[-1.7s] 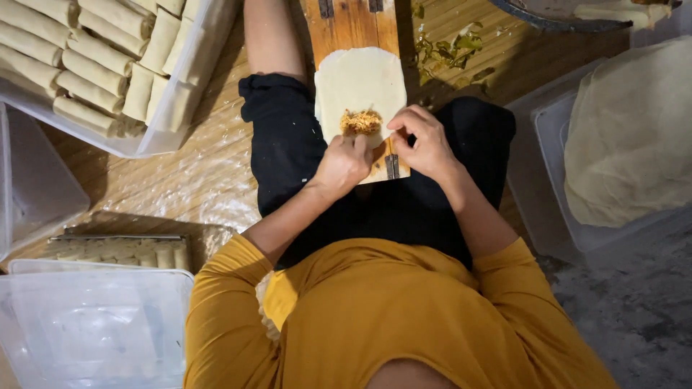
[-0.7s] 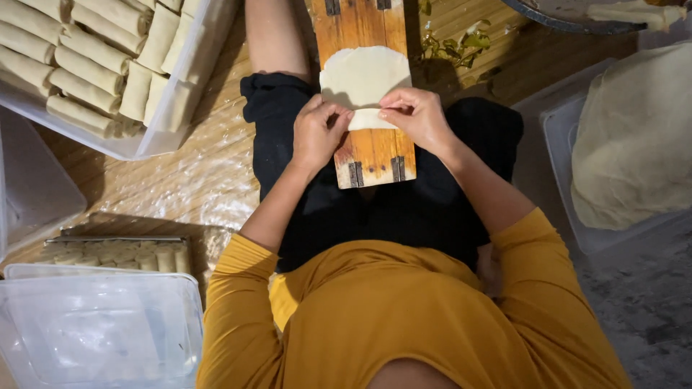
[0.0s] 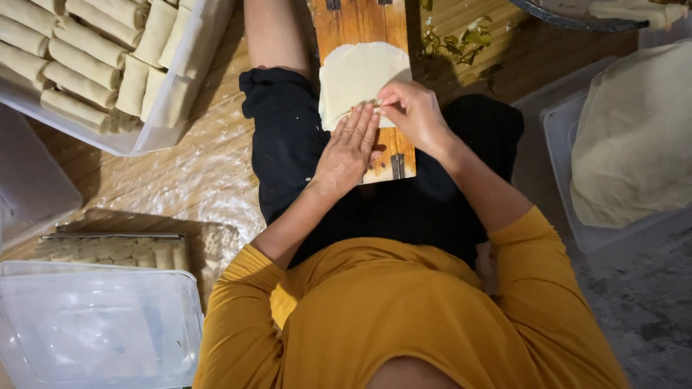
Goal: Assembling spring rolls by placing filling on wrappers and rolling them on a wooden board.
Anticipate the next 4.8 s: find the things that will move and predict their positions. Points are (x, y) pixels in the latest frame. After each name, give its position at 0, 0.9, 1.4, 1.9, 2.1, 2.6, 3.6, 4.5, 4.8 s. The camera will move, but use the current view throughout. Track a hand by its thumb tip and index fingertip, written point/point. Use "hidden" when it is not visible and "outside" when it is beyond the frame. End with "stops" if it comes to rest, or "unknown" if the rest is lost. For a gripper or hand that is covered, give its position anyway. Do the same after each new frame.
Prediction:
hinged wooden board: (365, 81) (346, 80) (343, 88) (344, 95) (346, 93) (343, 91) (359, 91) stops
spring roll wrapper with filling: (362, 86) (344, 89) (337, 95) (339, 97) (334, 98) (329, 94) (332, 91) (354, 90) (356, 84)
left hand: (382, 150)/(376, 114) (381, 147)/(378, 118) (364, 141)/(364, 113) (362, 146)/(339, 108) (335, 144)/(302, 122) (311, 132)/(310, 135) (348, 136)/(337, 115) (353, 130)/(353, 122) (354, 116)/(348, 113)
right hand: (382, 112)/(380, 98) (379, 170)/(399, 136) (372, 174)/(391, 134) (389, 143)/(389, 119) (352, 136)/(348, 131) (322, 127)/(325, 132) (338, 95)/(335, 64) (370, 134)/(371, 120) (380, 112)/(378, 107)

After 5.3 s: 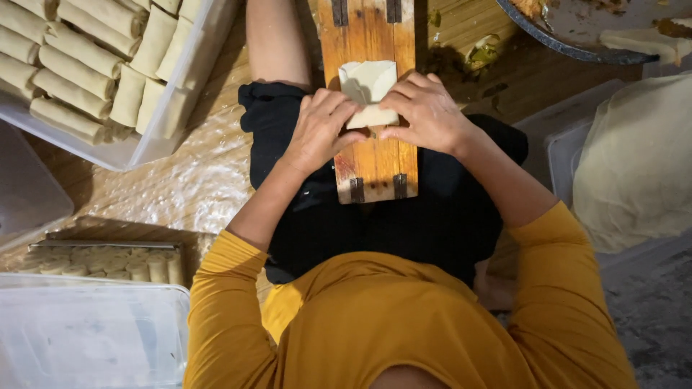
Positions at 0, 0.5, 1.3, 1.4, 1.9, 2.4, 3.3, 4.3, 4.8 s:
hinged wooden board: (371, 99) (371, 99) (371, 99) (371, 99) (371, 99) (371, 99) (321, 135) (333, 106) (362, 119)
spring roll wrapper with filling: (369, 95) (370, 91) (368, 64) (368, 66) (367, 92) (353, 94) outside hidden hidden
left hand: (368, 137)/(360, 108) (351, 88)/(359, 74) (367, 95)/(356, 49) (358, 89)/(357, 51) (349, 79)/(336, 54) (352, 109)/(352, 66) (276, 126)/(267, 114) (300, 120)/(291, 98) (311, 121)/(311, 106)
right hand: (383, 134)/(385, 107) (390, 88)/(379, 79) (373, 88)/(376, 51) (379, 90)/(375, 53) (377, 90)/(402, 77) (357, 118)/(354, 78) (66, 4)/outside (334, 124)/(329, 120) (663, 154)/(676, 154)

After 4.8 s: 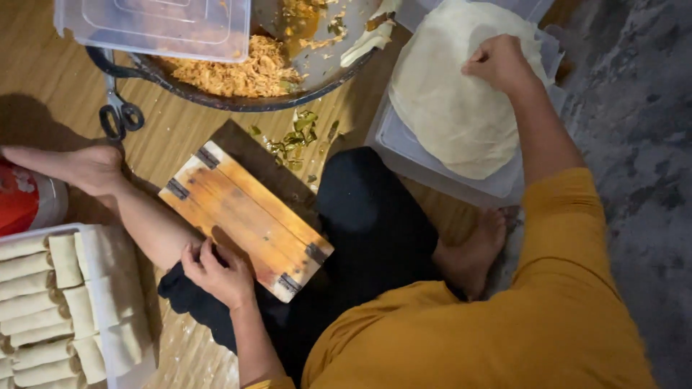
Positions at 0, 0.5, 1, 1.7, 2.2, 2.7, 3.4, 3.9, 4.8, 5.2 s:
round pale spring roll wrapper: (467, 86) (469, 93) (467, 94) (470, 90) (484, 71) (496, 63) hidden hidden (248, 271) (286, 290)
left hand: (221, 247)/(209, 239) (223, 249)/(213, 240) (223, 249)/(214, 239) (223, 247)/(213, 239) (224, 248)/(215, 239) (222, 247)/(215, 239) (217, 247)/(211, 240) (329, 178)/(345, 171) (244, 273)/(246, 272) (242, 294)/(245, 286)
right hand: (469, 71)/(476, 64) (476, 76)/(480, 68) (469, 83)/(478, 74) (460, 90)/(479, 77) (499, 55)/(494, 48) (494, 47)/(507, 48) unknown

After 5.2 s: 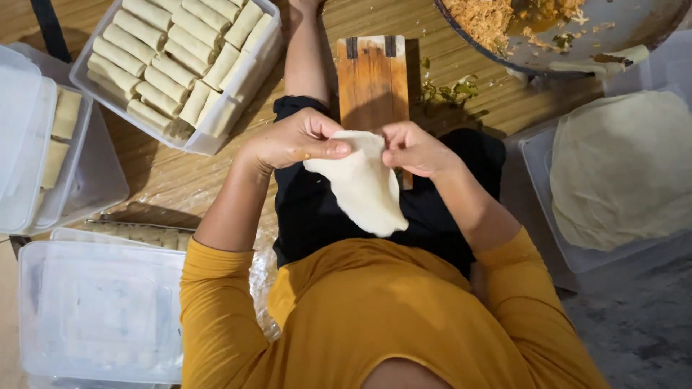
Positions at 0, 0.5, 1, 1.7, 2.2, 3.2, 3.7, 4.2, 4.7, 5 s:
round pale spring roll wrapper: (362, 182) (367, 147) (373, 80) (372, 102) (369, 101) (372, 99) (371, 100) stops
portion of shredded orange filling: hidden hidden hidden hidden hidden hidden (502, 37) (493, 26) (367, 119) (370, 121)
left hand: (344, 149)/(347, 148) (340, 138)/(346, 121) (345, 74)/(339, 75) (359, 133)/(359, 110) (365, 141)/(354, 110) (364, 131)/(350, 101) (364, 131)/(349, 102) (361, 131)/(346, 103) (355, 132)/(350, 129) (364, 128)/(360, 125)
right hand: (382, 155)/(371, 145) (399, 134)/(392, 123) (411, 67)/(405, 63) (403, 125)/(395, 116) (493, 45)/(484, 41) (516, 12)/(518, 15) (508, 35)/(506, 34) (490, 15)/(490, 13) (382, 126)/(372, 113) (381, 131)/(379, 127)

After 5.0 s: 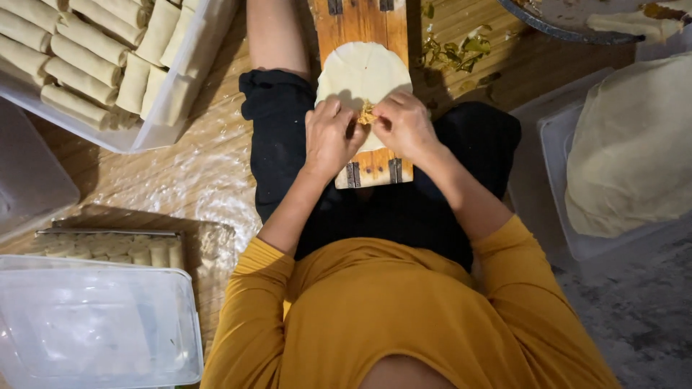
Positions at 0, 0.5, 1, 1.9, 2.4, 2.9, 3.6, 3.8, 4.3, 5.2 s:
left hand: (359, 126)/(355, 123) (348, 140)/(349, 135) (362, 134)/(362, 136) (355, 128)/(350, 122) (358, 122)/(351, 105) (353, 123)/(347, 107) (337, 127)/(341, 114) (351, 128)/(350, 111) (363, 131)/(356, 122) (366, 146)/(370, 147)
right hand: (378, 121)/(375, 118) (379, 126)/(372, 126) (374, 131)/(369, 133) (375, 130)/(372, 117) outside outside (383, 121)/(378, 119) (371, 126)/(371, 125) (373, 127)/(374, 116) (389, 131)/(388, 128)

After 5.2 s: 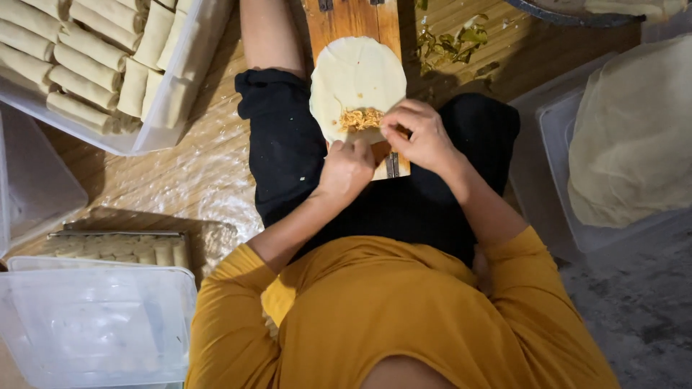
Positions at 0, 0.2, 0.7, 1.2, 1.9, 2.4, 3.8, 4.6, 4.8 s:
left hand: (361, 147)/(365, 148) (364, 141)/(367, 139) (367, 143)/(372, 144) (367, 146)/(358, 126) (347, 112)/(341, 115) (384, 147)/(373, 110) (370, 121)/(369, 112) (369, 121)/(370, 117) (369, 122)/(371, 117)
right hand: (383, 130)/(382, 128) (380, 145)/(380, 135) (380, 140)/(383, 136) (381, 133)/(381, 132) (376, 114)/(376, 104) (378, 111)/(376, 103) outside outside outside

